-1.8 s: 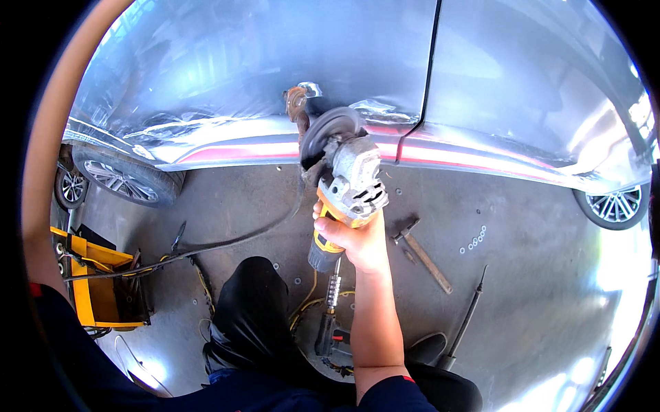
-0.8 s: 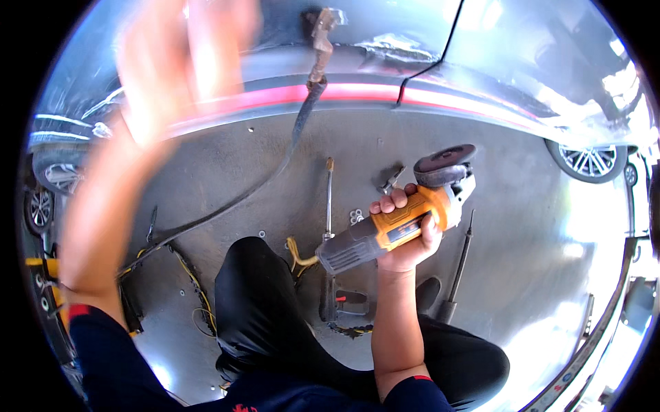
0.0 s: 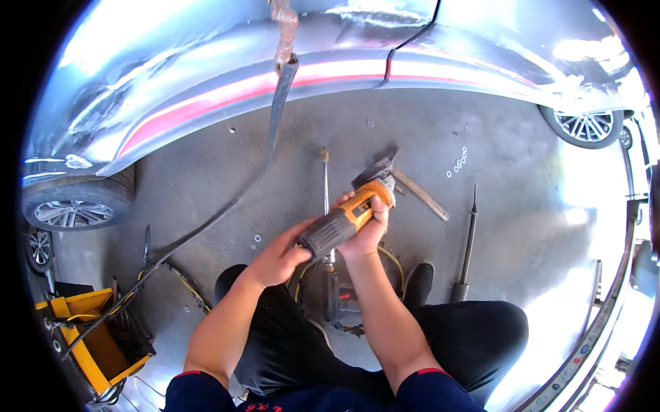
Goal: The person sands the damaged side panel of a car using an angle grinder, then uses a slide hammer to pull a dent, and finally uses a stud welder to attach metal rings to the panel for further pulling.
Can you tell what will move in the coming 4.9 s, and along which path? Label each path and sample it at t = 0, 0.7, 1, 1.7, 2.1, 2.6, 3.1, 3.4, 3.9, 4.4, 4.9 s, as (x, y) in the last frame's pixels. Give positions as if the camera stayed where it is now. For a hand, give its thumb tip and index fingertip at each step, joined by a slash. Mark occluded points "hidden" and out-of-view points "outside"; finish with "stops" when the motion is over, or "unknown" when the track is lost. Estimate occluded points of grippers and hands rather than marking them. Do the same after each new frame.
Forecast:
yellow angle grinder: (354, 211) (325, 205) (329, 204) (309, 198) (309, 191) (287, 188) (270, 188) stops
black stud welder gun: (332, 297) (332, 297) (332, 297) (332, 297) (332, 297) (332, 297) (332, 297) (332, 297) (332, 297) (332, 297) (293, 320)
chrome slide hammer: (326, 201) (326, 201) (326, 201) (326, 201) (326, 201) (326, 201) (326, 201) (326, 201) (326, 201) (326, 201) (325, 236)
left hand: (306, 252)/(321, 221) (281, 255)/(278, 249) (319, 309)/(304, 295) (266, 374)/(236, 349) (249, 381)/(227, 362) (230, 335)/(215, 308) (202, 248)/(206, 228) (254, 255)/(261, 240) (279, 269)/(285, 260) (282, 271)/(282, 266) (311, 308)/(302, 295)
right hand: (377, 198)/(356, 195) (310, 185)/(325, 179) (310, 190)/(319, 181) (287, 181)/(296, 183) (289, 177)/(297, 176) (274, 169)/(281, 163) (288, 183)/(297, 178) (334, 255)/(358, 253) (298, 278)/(310, 280) (349, 259)/(356, 256) (312, 252)/(317, 255)

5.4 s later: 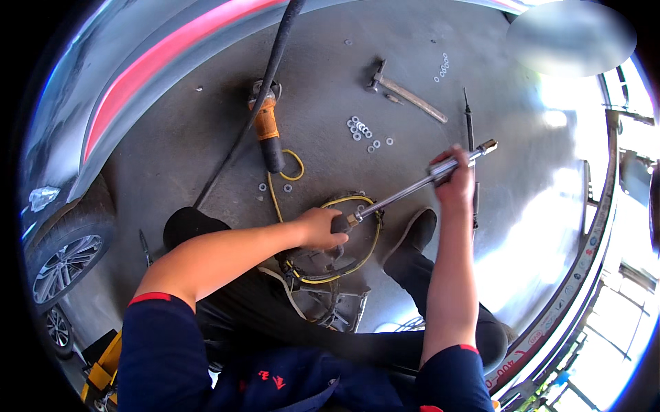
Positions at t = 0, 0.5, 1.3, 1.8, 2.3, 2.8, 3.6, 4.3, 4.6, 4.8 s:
black stud welder gun: (332, 231) (338, 236) (331, 232) (341, 234) (288, 219) (247, 196) (284, 221) (309, 227) (317, 224) (316, 224)
chrome slide hammer: (423, 182) (415, 186) (416, 181) (438, 190) (411, 201) (407, 203) (401, 206) stops
left hand: (349, 238)/(340, 220) (349, 246)/(339, 232) (343, 239)/(337, 219) (350, 239)/(338, 214) (302, 215)/(293, 200) (236, 147)/(243, 151) (300, 210)/(292, 202) (313, 219)/(294, 210) stops
right hand: (450, 147)/(448, 153) (432, 157)/(429, 164) (437, 146)/(436, 153) (465, 143)/(465, 148) (409, 165)/(417, 175) (394, 192)/(402, 180) (371, 177)/(378, 169) (391, 147)/(393, 139) (389, 152)/(388, 142) (382, 150)/(378, 140)

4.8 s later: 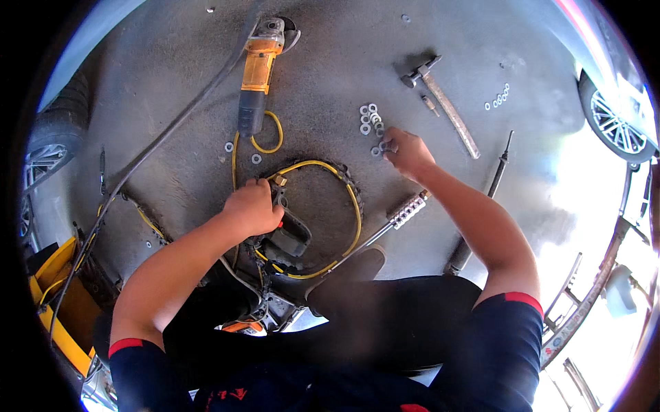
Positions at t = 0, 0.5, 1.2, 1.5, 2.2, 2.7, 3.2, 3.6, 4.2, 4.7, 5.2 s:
black stud welder gun: (272, 214) (290, 236) (290, 236) (290, 236) (290, 236) (290, 236) (290, 236) (290, 236) (290, 236) (290, 236) (270, 213)
copper electrode tip: (430, 105) (430, 105) (430, 105) (430, 105) (430, 105) (430, 105) (430, 105) (430, 105) (430, 105) (375, 128) (304, 164)
bunch of metal washers: (370, 119) (370, 119) (374, 119) (369, 127) (335, 163) (314, 171) (311, 179) (315, 183) (322, 182) hidden hidden
left hand: (276, 205)/(261, 186) (357, 193)/(352, 194) (326, 161)/(333, 164) (319, 172)/(327, 172) (339, 150)/(353, 153) (312, 157)/(322, 161) (311, 165)/(320, 169) (314, 167)/(326, 173) (321, 160)/(332, 166) (266, 159)/(270, 169) (278, 217)/(251, 206)
right hand: (389, 155)/(390, 142) (387, 153)/(381, 144) (375, 132)/(371, 110) (377, 134)/(366, 117) (338, 169)/(343, 152) (368, 144)/(367, 133) (360, 157)/(358, 146) (368, 162)/(370, 147) (331, 179)/(332, 161) (422, 104)/(422, 96) (302, 163)/(310, 158)

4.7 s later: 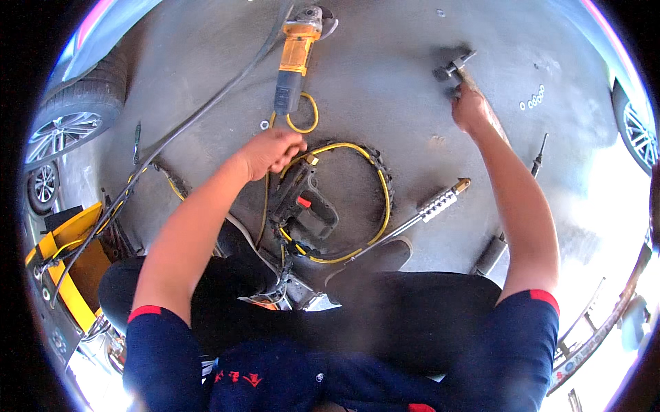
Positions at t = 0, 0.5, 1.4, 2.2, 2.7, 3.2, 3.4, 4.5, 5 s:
black stud welder gun: (291, 196) (299, 191) (294, 192) (296, 188) (294, 186) (272, 181) (225, 173) hidden hidden
copper electrode tip: (408, 116) (335, 144) (316, 152) (319, 152) (310, 147) (237, 94) (185, 61) hidden hidden
left hand: (298, 138)/(302, 149) (306, 198)/(281, 185) (310, 209)/(276, 193) (314, 208)/(280, 195) (311, 203)/(278, 197) (298, 198)/(254, 193) (260, 157)/(239, 169) unknown
right hand: (456, 99)/(458, 90) (334, 145)/(343, 142) (321, 163)/(320, 156) (320, 179)/(310, 159) (306, 166)/(308, 157) (273, 144)/(292, 134) (307, 210)/(271, 160) (100, 269)/(67, 198) (67, 251)/(62, 212)

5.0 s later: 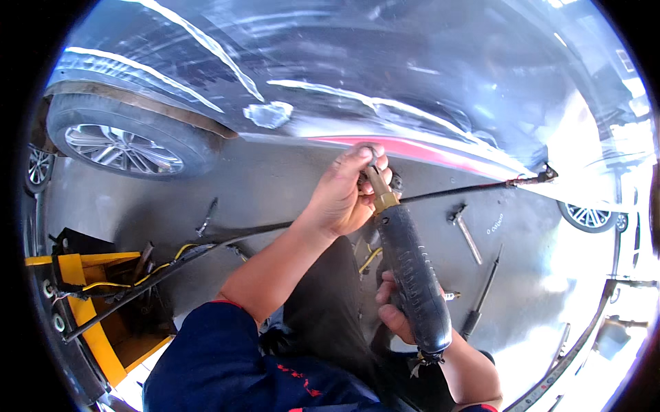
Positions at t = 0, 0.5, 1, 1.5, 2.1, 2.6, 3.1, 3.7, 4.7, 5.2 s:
black stud welder gun: (411, 276) (432, 282) (467, 246) (468, 256) (505, 258) (518, 264) (530, 275) (512, 247) (495, 242) (495, 241)
copper electrode tip: (375, 180) (404, 200) (468, 167) (469, 171) (494, 202) (512, 210) (539, 215) (508, 178) (500, 160) (499, 160)
bunch of metal washers: (399, 203) (402, 210) hidden hidden (471, 207) hidden hidden hidden hidden (447, 185)
metal washer ring: hidden (425, 195) (485, 170) (491, 174) (501, 204) (528, 226) (543, 219) (508, 176) (504, 161) (505, 162)
left hand: (370, 147)/(378, 156) (401, 182)/(414, 192) (474, 163)/(473, 168) (481, 153)/(483, 169) (482, 173)/(493, 196) (515, 142)/(516, 154) (514, 163)/(504, 167) (497, 167)/(498, 184) (495, 158)/(496, 179) (456, 165)/(462, 169)
right hand: (378, 313)/(386, 290) (404, 314)/(408, 291) (445, 263)/(455, 252) (441, 272)/(455, 254) (503, 293)/(489, 272) (518, 302)/(504, 282) (519, 316)/(516, 294) (488, 280)/(484, 251) (462, 252)/(469, 239) (457, 256)/(473, 232)

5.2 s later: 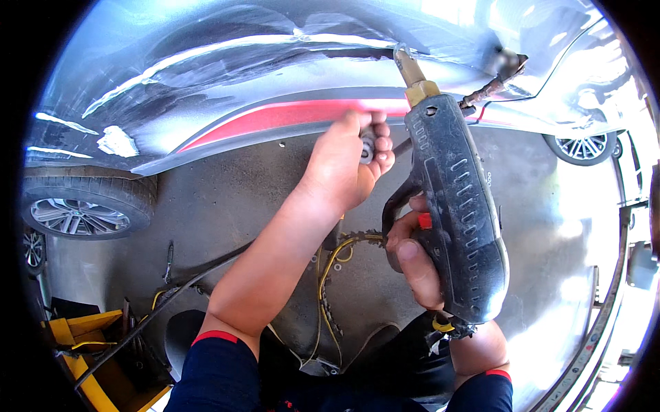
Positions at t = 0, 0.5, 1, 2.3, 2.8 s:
black stud welder gun: (459, 204) (455, 255) (436, 253) (440, 226) (444, 210)
copper electrode tip: (408, 68) (414, 122) (381, 138) (386, 93) (402, 71)
bunch of metal washers: (366, 147) (358, 137) (354, 136) hidden hidden
metal washer ring: hidden hidden (367, 112) (379, 77) (394, 52)
left hand: (369, 114)/(381, 116) (356, 111)/(372, 115) (355, 99)/(379, 105) (359, 77)/(369, 89) (377, 73)/(400, 72)
right hand: (396, 248)/(412, 200) (400, 295)/(402, 275) (389, 297)/(392, 258) (384, 272)/(393, 227) (387, 243)/(399, 196)

